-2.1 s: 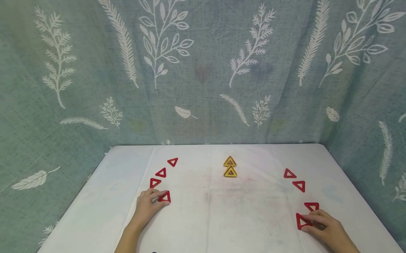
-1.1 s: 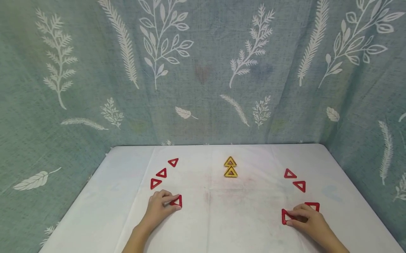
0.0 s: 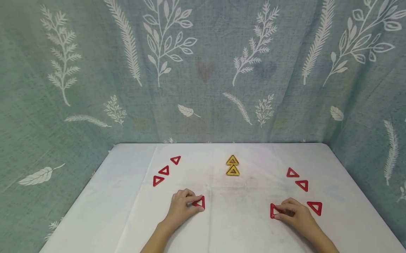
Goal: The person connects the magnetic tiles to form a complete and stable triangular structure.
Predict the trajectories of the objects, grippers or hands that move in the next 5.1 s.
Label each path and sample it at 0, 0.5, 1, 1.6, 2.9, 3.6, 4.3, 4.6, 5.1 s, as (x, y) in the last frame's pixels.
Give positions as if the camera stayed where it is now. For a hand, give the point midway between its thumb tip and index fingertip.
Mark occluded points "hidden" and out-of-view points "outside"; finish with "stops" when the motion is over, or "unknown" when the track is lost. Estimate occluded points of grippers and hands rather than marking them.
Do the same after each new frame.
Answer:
red and yellow triangular magnetic tile: (200, 203) (207, 205) (215, 207) (225, 207) (232, 208) stops
red and yellow triangular magnetic tile: (275, 211) (267, 210) (260, 208) (251, 208) (242, 209) stops
left hand: (195, 202) (202, 204) (210, 206) (220, 207) (227, 207) stops
right hand: (266, 209) (257, 209) (251, 208) (242, 207) (233, 207) (239, 209) (263, 215) (278, 212) (297, 209)

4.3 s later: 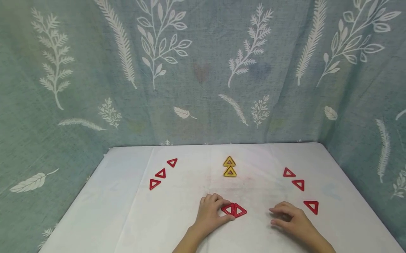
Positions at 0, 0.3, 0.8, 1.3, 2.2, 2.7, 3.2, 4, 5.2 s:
red and yellow triangular magnetic tile: (312, 206) (312, 206) (312, 206) (313, 206) (313, 205) (306, 207) (294, 209) (280, 211) (260, 219)
right hand: (261, 215) (275, 212) (294, 209) (305, 207) (306, 205) (299, 209) (287, 209) (272, 210) (251, 219)

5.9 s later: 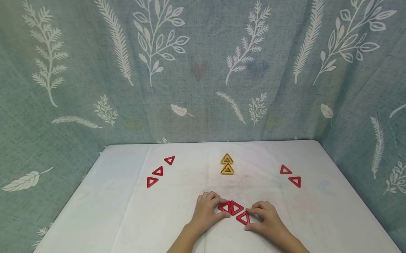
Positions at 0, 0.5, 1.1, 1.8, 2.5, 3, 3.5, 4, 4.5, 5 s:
right hand: (237, 218) (234, 217) (234, 217) (244, 210) (268, 198) (285, 186) (289, 181) (289, 180) (287, 181) (283, 185)

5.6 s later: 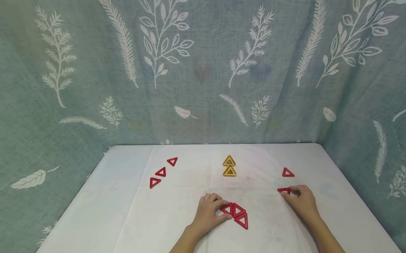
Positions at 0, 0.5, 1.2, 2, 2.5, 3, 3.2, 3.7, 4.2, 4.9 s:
red and yellow triangular magnetic tile: (228, 209) (228, 209) (228, 209) (228, 209) (227, 207) (225, 203) (225, 203) (224, 200) (225, 200) (229, 201)
red and yellow triangular magnetic tile: (238, 210) (238, 210) (238, 210) (238, 210) (236, 208) (235, 205) stops
red and yellow triangular magnetic tile: (242, 221) (242, 221) (242, 221) (242, 221) (241, 218) (237, 215) stops
red and yellow triangular magnetic tile: (285, 192) (273, 193) (253, 196) (242, 201) (241, 200) (240, 198) (240, 199) (239, 199) (238, 198) (235, 201)
left hand: (224, 209) (224, 209) (223, 209) (223, 210) (222, 206) (216, 202) (216, 203) (214, 201) (215, 200) (219, 204)
right hand: (278, 191) (266, 192) (246, 194) (236, 198) (235, 197) (235, 198) (235, 199) (235, 199) (234, 198) (231, 204)

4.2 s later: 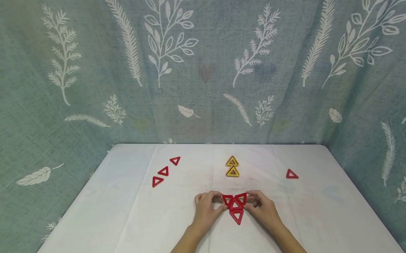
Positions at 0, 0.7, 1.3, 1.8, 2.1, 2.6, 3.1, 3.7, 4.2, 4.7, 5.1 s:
red and yellow triangular magnetic tile: (237, 216) (237, 216) (236, 215) (236, 216) (237, 215) (240, 212) (241, 208) (240, 206) (238, 204) (237, 203) (237, 201)
red and yellow triangular magnetic tile: (241, 199) (238, 202) (237, 201) (236, 202) (236, 202) (234, 201) (231, 202) stops
left hand: (217, 200) (222, 204) (222, 199) (222, 199) (221, 200) (222, 203) stops
right hand: (237, 198) (233, 204) (229, 211) (229, 213) (232, 211) (237, 211) (237, 209) (235, 205) (231, 204) stops

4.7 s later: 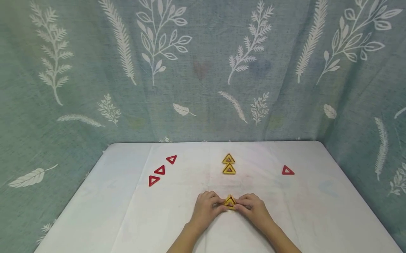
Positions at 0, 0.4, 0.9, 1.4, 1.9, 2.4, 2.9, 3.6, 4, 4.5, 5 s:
red and yellow triangular magnetic tile: (230, 202) (229, 201) (229, 195) (229, 186) (230, 180) stops
red and yellow triangular magnetic tile: (231, 204) (230, 202) (230, 196) (230, 187) (230, 181) stops
red and yellow triangular magnetic tile: (233, 200) (233, 199) (232, 193) (232, 184) (232, 178) stops
red and yellow triangular magnetic tile: (228, 199) (227, 198) (227, 192) (227, 184) (228, 178) stops
left hand: (219, 204) (219, 202) (218, 196) (219, 187) (219, 181) (217, 182) (209, 186) (184, 183) (166, 185) (148, 181) (146, 178)
right hand: (226, 203) (226, 203) (225, 196) (226, 187) (226, 180) (226, 180) (239, 182) (266, 178) (279, 174) (282, 171) (278, 170)

